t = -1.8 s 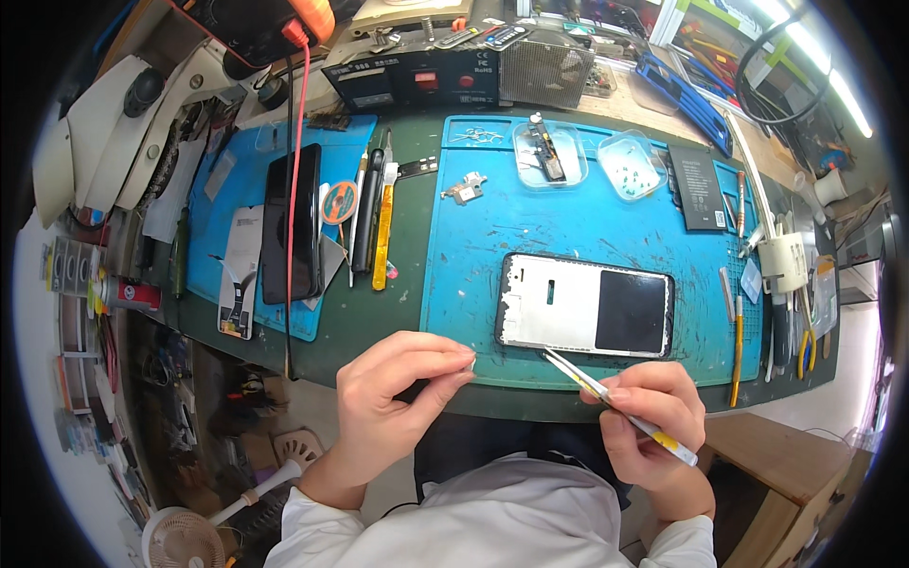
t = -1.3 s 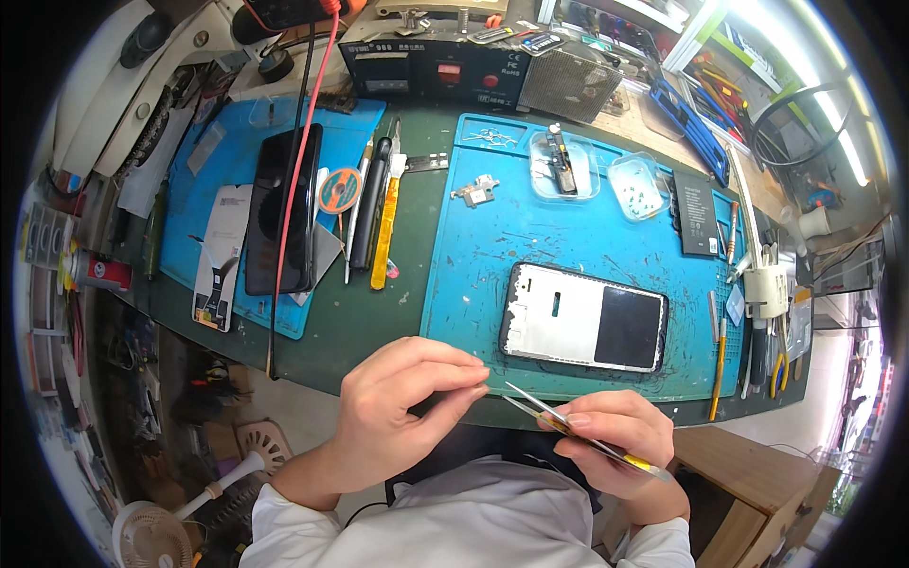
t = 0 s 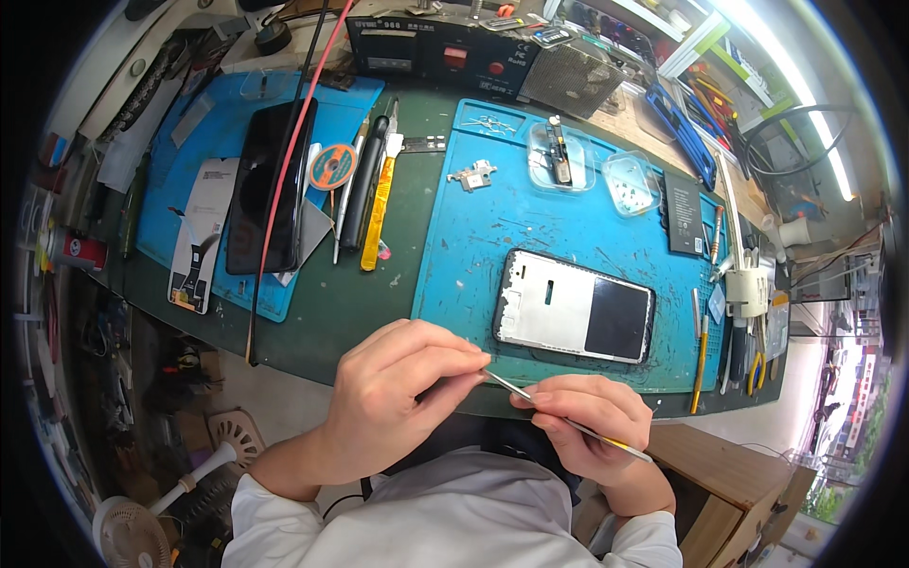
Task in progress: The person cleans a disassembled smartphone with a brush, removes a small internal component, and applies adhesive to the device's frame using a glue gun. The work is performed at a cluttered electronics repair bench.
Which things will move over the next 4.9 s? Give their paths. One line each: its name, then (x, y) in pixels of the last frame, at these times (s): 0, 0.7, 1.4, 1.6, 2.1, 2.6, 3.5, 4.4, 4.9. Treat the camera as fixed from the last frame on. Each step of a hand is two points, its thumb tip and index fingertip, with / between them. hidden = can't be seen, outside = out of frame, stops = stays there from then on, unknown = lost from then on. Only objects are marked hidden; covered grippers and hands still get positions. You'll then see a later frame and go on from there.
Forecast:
tweezers with yellow label: (568, 419) (571, 415) (580, 415) (584, 413) (594, 423) (578, 447) (670, 374) (687, 332) (687, 332)
small pink dispensing needle: (480, 369) (480, 367) (469, 367) (466, 368) (457, 368) (521, 438) (523, 435) (580, 403) (529, 387)
small white cap: hidden hidden hidden hidden (472, 364) (542, 445) (676, 331) (675, 322) (675, 322)
left hand: (468, 374)/(476, 360) (467, 368)/(473, 357) (471, 371)/(470, 357) (460, 371)/(462, 358) (460, 378)/(461, 361) (521, 444)/(521, 431) (500, 440)/(511, 436) (574, 398)/(588, 387) (550, 434)/(564, 430)
right hand: (528, 415)/(536, 397) (529, 412)/(541, 394) (543, 414)/(555, 391) (551, 414)/(565, 385) (534, 406)/(558, 383) (529, 446)/(554, 432) (673, 345)/(684, 334) (714, 404)/(731, 390) (702, 403)/(718, 389)

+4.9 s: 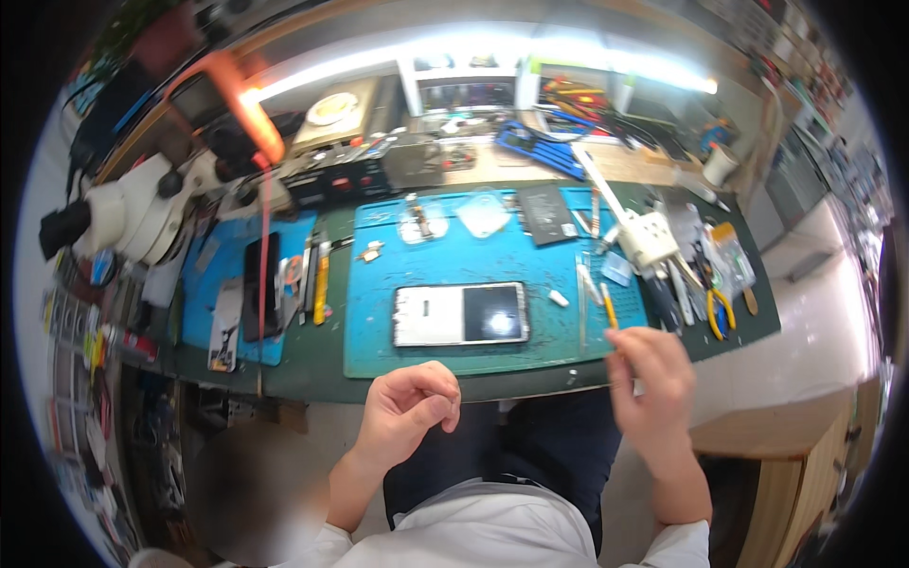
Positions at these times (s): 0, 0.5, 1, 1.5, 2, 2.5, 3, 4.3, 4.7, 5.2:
small pink dispensing needle: (425, 374) (387, 368) (354, 362) (350, 353) (341, 353) hidden hidden hidden hidden hidden
cream glue gun with dark barrel: (646, 239) (646, 239) (646, 239) (646, 239) (648, 237) (724, 227) stops
left hand: (443, 404)/(449, 397) (371, 402)/(369, 390) (353, 362)/(351, 351) (351, 357)/(336, 352) (340, 354)/(333, 349) (332, 344)/(332, 341) (329, 342)/(327, 338) (335, 338)/(333, 336) (334, 341)/(329, 338) (375, 361)/(371, 356)
right hand: (617, 358)/(617, 337) (632, 299)/(626, 279) (691, 230)/(699, 219) (622, 159)/(623, 149) (652, 262)/(662, 214) (720, 243)/(739, 218) (671, 293)/(677, 292) (678, 207)/(687, 216) (675, 224)/(681, 227) (735, 276)/(717, 251)

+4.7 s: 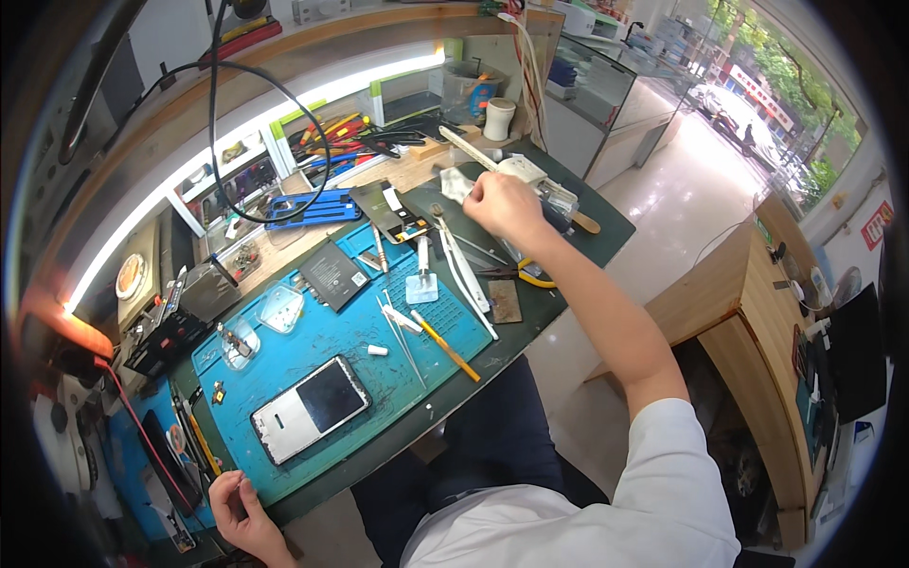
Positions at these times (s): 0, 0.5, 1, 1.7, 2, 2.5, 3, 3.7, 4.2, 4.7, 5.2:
small pink dispensing needle: hidden hidden (329, 479) (343, 486) (344, 486) (336, 479) (332, 482) (327, 483) (335, 474) (368, 447) (462, 430)
cream glue gun with dark barrel: (521, 172) (521, 172) (521, 172) (521, 172) (521, 172) (521, 172) (521, 172) (521, 172) (521, 172) (563, 154) (636, 324)
plain steel tweezers: hidden (531, 225) (486, 326) (434, 514) (434, 515) (432, 522) (433, 530) (460, 496) (489, 286) stops
left hand: (240, 480)/(235, 480) (268, 486)/(265, 483) (311, 479)/(322, 474) (321, 484)/(343, 483) (326, 482)/(349, 480) (319, 483)/(342, 475) (315, 486)/(341, 484) (307, 481)/(323, 480) (339, 479)/(341, 471) (374, 451)/(366, 441) (449, 435)/(450, 424)
right hand: (470, 202)/(480, 200) (538, 228)/(508, 215) (452, 353)/(448, 335) (381, 509)/(364, 492) (383, 507)/(362, 488) (382, 513)/(362, 489) (385, 514)/(366, 490) (402, 481)/(392, 461) (519, 250)/(502, 229) (575, 185)/(589, 165) (649, 323)/(623, 353)

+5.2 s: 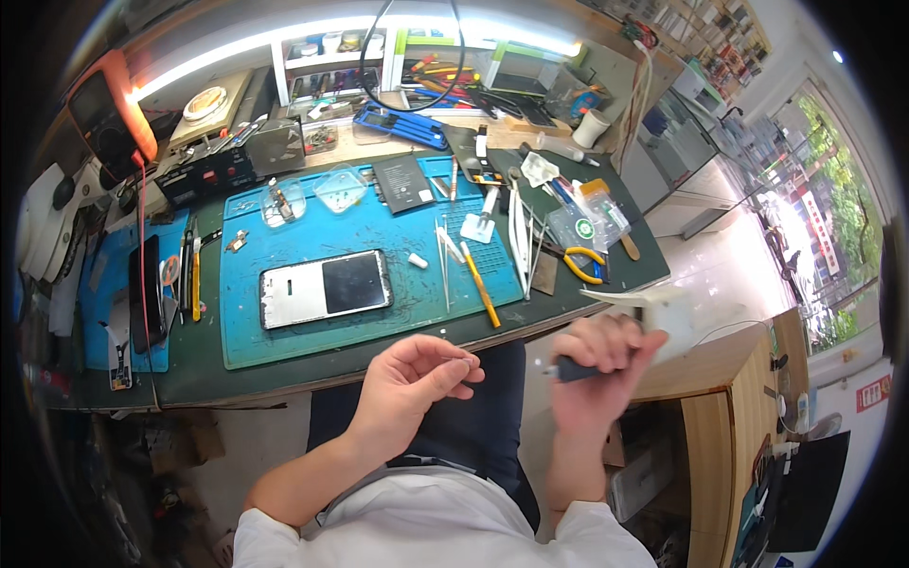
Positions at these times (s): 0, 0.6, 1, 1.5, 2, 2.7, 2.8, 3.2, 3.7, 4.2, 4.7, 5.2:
small pink dispensing needle: (470, 362) (484, 367) (481, 370) (495, 383) (501, 402) (498, 409) (498, 411) (496, 438) hidden hidden hidden hidden
small white cap: (418, 261) (418, 261) (418, 261) (418, 261) (418, 261) (418, 261) (418, 261) (418, 261) (418, 261) (416, 253) (414, 243) (412, 232)
cream glue gun with dark barrel: (660, 324) (617, 313) (625, 324) (628, 336) (624, 330) (632, 354) (626, 352) (610, 381) (575, 423) (666, 380) (671, 377) (663, 376)
left hand: (456, 362)/(461, 352) (468, 371)/(474, 364) (483, 376)/(484, 365) (485, 380)/(488, 387) (489, 394)/(499, 432) (484, 422)/(482, 431) (483, 422)/(484, 430) (483, 457)/(486, 446) (514, 460)/(507, 420) (412, 282)/(438, 260) (398, 248)/(428, 242) (403, 221)/(420, 191)
right hand: (668, 332)/(642, 345) (613, 320)/(582, 337) (613, 337)/(580, 353) (613, 359)/(573, 371) (618, 364)/(579, 387) (613, 378)/(576, 404) (604, 376)/(570, 403) (577, 412)/(553, 434) (578, 426)/(584, 416) (630, 378)/(649, 353) (635, 373)/(646, 351) (626, 372)/(637, 348)

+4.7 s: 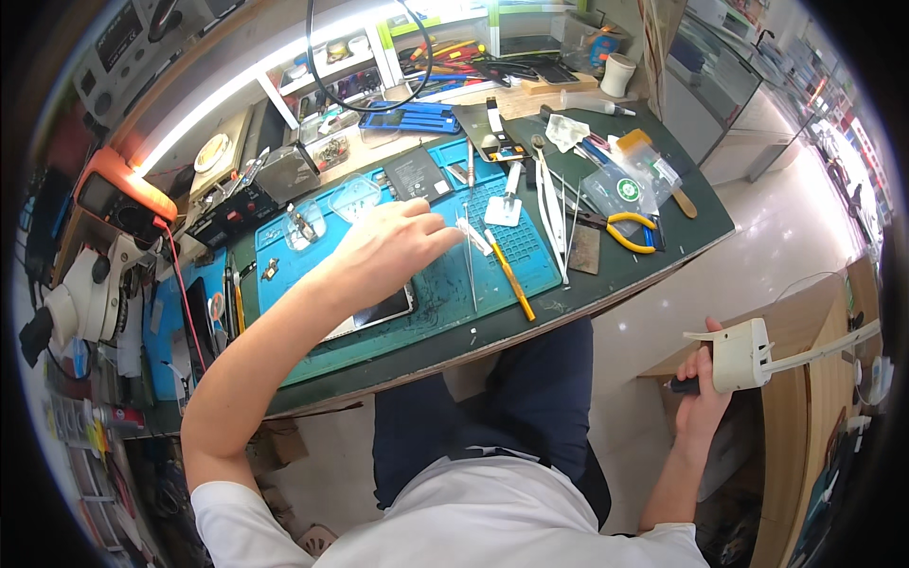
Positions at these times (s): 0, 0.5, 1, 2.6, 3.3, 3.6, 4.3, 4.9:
smartphone frame: (366, 312) (366, 312) (366, 312) (366, 312) (366, 312) (337, 307) (321, 354) (343, 359)
small pink dispensing needle: hidden hidden hidden (670, 324) (496, 264) (407, 243) (383, 273) (418, 281)
cream glue gun with dark barrel: (739, 356) (728, 356) (722, 356) (797, 293) (682, 218) (538, 191) (461, 223) (491, 218)
yellow-handled craft knife: (511, 275) (511, 275) (511, 275) (555, 228) (505, 218) stops
left hand: (419, 248)/(450, 236) (392, 230)/(415, 191) (391, 251)/(419, 225) (499, 240)/(525, 208) (321, 368)/(293, 290) (325, 369)/(287, 293) (317, 443)/(285, 343) (332, 439)/(306, 337)
right hand: (700, 352)/(712, 323) (688, 352)/(702, 321) (678, 354)/(692, 320) (764, 294)/(756, 256) (578, 245)/(579, 110) (475, 219)/(473, 110) (439, 255)/(445, 218) (482, 234)/(475, 225)

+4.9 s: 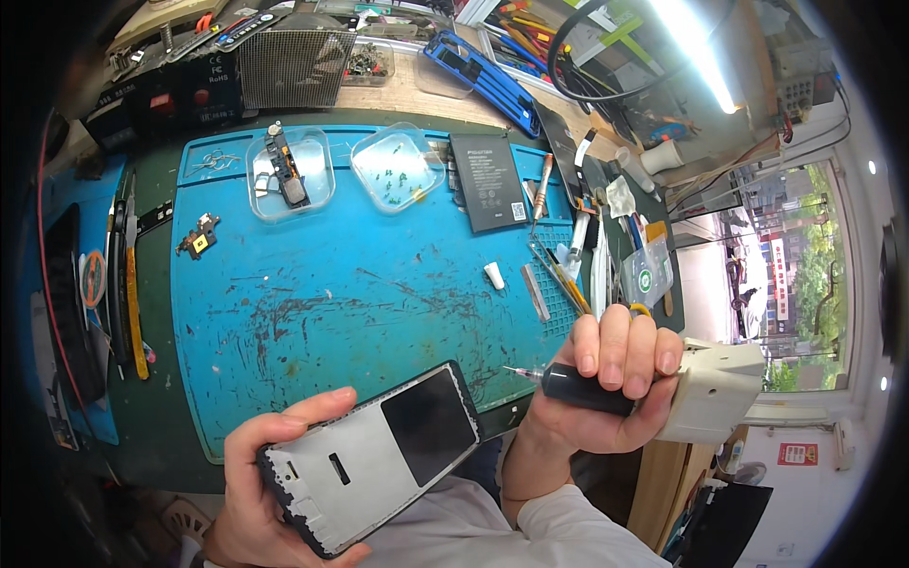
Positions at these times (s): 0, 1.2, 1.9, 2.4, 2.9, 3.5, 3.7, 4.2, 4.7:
small pink dispensing needle: (523, 372) (512, 373) (511, 371) (510, 371) (509, 370) (506, 369) (503, 371) (480, 380) (479, 377)
cream glue gun with dark barrel: (710, 393) (705, 394) (705, 387) (705, 382) (704, 379) (701, 382) (701, 382) (676, 408) (667, 407)
right hand: (676, 386)/(669, 371) (656, 383)/(652, 367) unknown

